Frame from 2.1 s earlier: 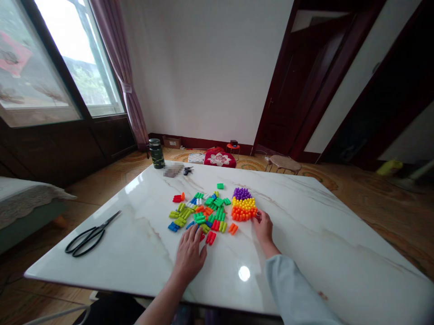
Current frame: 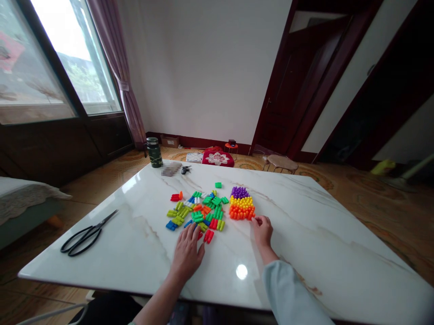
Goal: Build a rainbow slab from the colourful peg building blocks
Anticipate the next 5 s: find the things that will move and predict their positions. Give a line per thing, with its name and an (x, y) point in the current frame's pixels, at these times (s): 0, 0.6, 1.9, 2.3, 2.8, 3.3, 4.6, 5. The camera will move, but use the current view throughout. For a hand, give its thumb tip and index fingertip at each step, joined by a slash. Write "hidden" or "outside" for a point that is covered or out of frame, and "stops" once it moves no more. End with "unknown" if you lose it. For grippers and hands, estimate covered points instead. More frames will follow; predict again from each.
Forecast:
red peg block: (175, 197) (175, 197) (175, 197) (175, 197) (175, 197) (175, 197) (200, 207) (199, 208)
left hand: (200, 243)/(201, 228) (201, 244)/(201, 227) (199, 231)/(201, 224) (213, 201)/(214, 190) (215, 187)/(215, 191) (218, 191)/(223, 188) (202, 201)/(201, 200) (221, 213)/(229, 199)
right hand: (255, 218)/(255, 220) (250, 223)/(251, 229) unknown

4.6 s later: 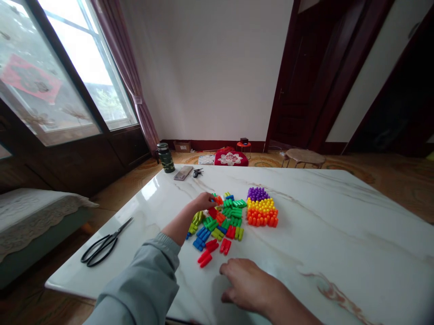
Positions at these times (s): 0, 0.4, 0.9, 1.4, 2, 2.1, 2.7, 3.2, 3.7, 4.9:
green peg block: hidden hidden hidden (240, 207) (273, 228) (273, 229) (273, 224) hidden hidden (273, 225)
green peg block: hidden hidden hidden hidden hidden hidden (241, 227) (241, 225) (251, 225) (257, 237)
left hand: (215, 205)/(214, 204) (238, 218)/(245, 202) (235, 208)/(239, 202) (242, 208)/(239, 204) (248, 254)/(252, 251) (244, 248)/(246, 244) (243, 231)/(244, 228) (246, 232)/(246, 220) (259, 239)/(254, 228) (248, 244)/(259, 244)
right hand: (224, 303)/(223, 282) (226, 303)/(223, 278) (240, 234)/(239, 231) (242, 208)/(240, 209) (275, 228)/(274, 225) (276, 230)/(275, 227) (277, 225)/(277, 219) (267, 220)/(267, 216) (252, 224)/(255, 222) (256, 245)/(253, 237)

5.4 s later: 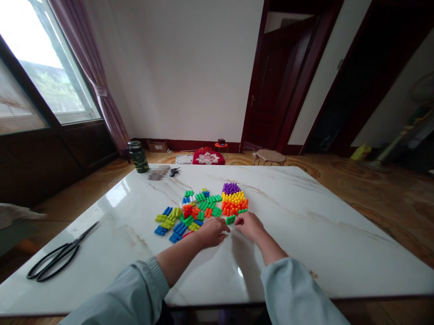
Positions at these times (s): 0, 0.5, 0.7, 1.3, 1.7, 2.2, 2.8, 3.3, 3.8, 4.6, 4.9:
left hand: (223, 236)/(230, 234) (222, 234)/(230, 229) (223, 229)/(230, 223) (225, 235)/(236, 227) (214, 222)/(223, 214) (213, 223)/(218, 218) (214, 213)/(217, 211) (214, 219)/(215, 212) (216, 220)/(218, 222) (212, 216)/(217, 212) (206, 211)/(208, 206)
right hand: (238, 228)/(234, 226) (233, 234)/(231, 233) (232, 232)/(231, 227) (233, 228)/(233, 222) (234, 228)/(233, 224) (228, 231)/(227, 228) (229, 230)/(228, 227) (229, 232)/(227, 230) (223, 230)/(220, 223) (218, 227)/(216, 223) (216, 227)/(212, 224)

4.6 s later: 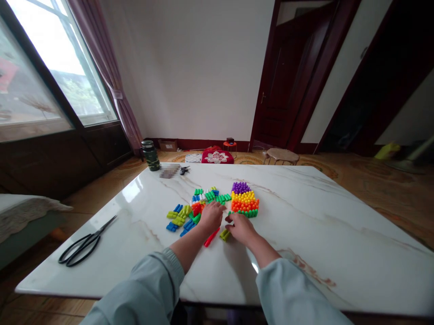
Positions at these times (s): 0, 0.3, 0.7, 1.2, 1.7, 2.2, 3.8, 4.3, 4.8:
green peg block: hidden (226, 198) (226, 198) (227, 199) (225, 197) (222, 195) (258, 204) (259, 216) (257, 214)
green peg block: hidden hidden hidden hidden hidden hidden (209, 211) (210, 214) (216, 218)
left hand: (221, 214)/(227, 211) (216, 210)/(218, 205) (223, 204)/(220, 189) (229, 207)/(230, 197) (227, 205)/(230, 200) (220, 200)/(226, 194) (212, 201)/(211, 202) (214, 204)/(214, 204) unknown
right hand: (228, 226)/(226, 222) (226, 226)/(222, 223) (227, 226)/(223, 223) (225, 231)/(221, 228) (226, 226)/(224, 224) (231, 217)/(228, 215) (260, 207)/(258, 203) (265, 218)/(260, 212) (260, 217)/(259, 210)

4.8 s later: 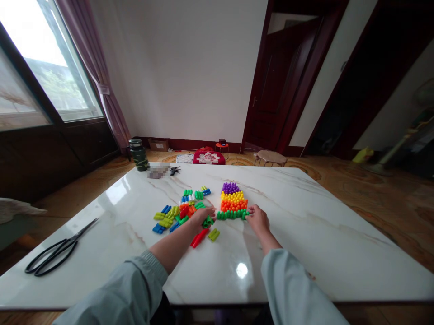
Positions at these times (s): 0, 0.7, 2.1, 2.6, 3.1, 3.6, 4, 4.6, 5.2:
green peg block: (204, 218) (212, 224) (214, 218) (220, 213) (220, 209) (224, 206) (234, 205) (247, 213) (247, 214)
right hand: (248, 217)/(248, 210) (247, 216)/(242, 214) (211, 225)/(211, 215) (222, 216)/(222, 212) (215, 214)/(215, 210) (225, 211)/(228, 208) (236, 209)/(235, 205) (253, 212)/(251, 209) (251, 212)/(248, 208)

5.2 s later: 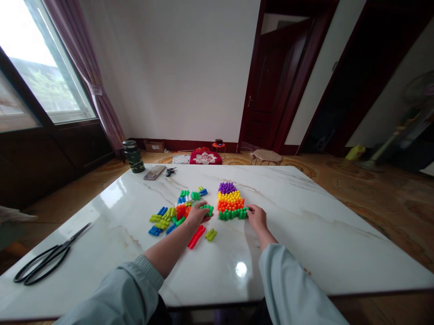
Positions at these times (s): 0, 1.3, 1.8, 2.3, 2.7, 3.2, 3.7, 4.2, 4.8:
green peg block: (208, 210) (208, 210) (212, 211) (216, 208) (220, 209) (231, 213) (230, 218) stops
left hand: (212, 208)/(208, 203) (212, 209)/(208, 203) (215, 211)/(210, 205) (221, 210)/(216, 209) (225, 209)/(222, 216) (226, 213)/(224, 220) (227, 229)/(227, 226) (224, 229)/(228, 224) (223, 234)/(228, 230)
right hand: (248, 211)/(245, 207) (239, 232)/(232, 225) (235, 228)/(233, 224) (221, 221)/(220, 208) (223, 216)/(219, 209) (234, 211)/(232, 209) (237, 218)/(235, 216) (237, 231)/(232, 228) (236, 222)/(235, 219)

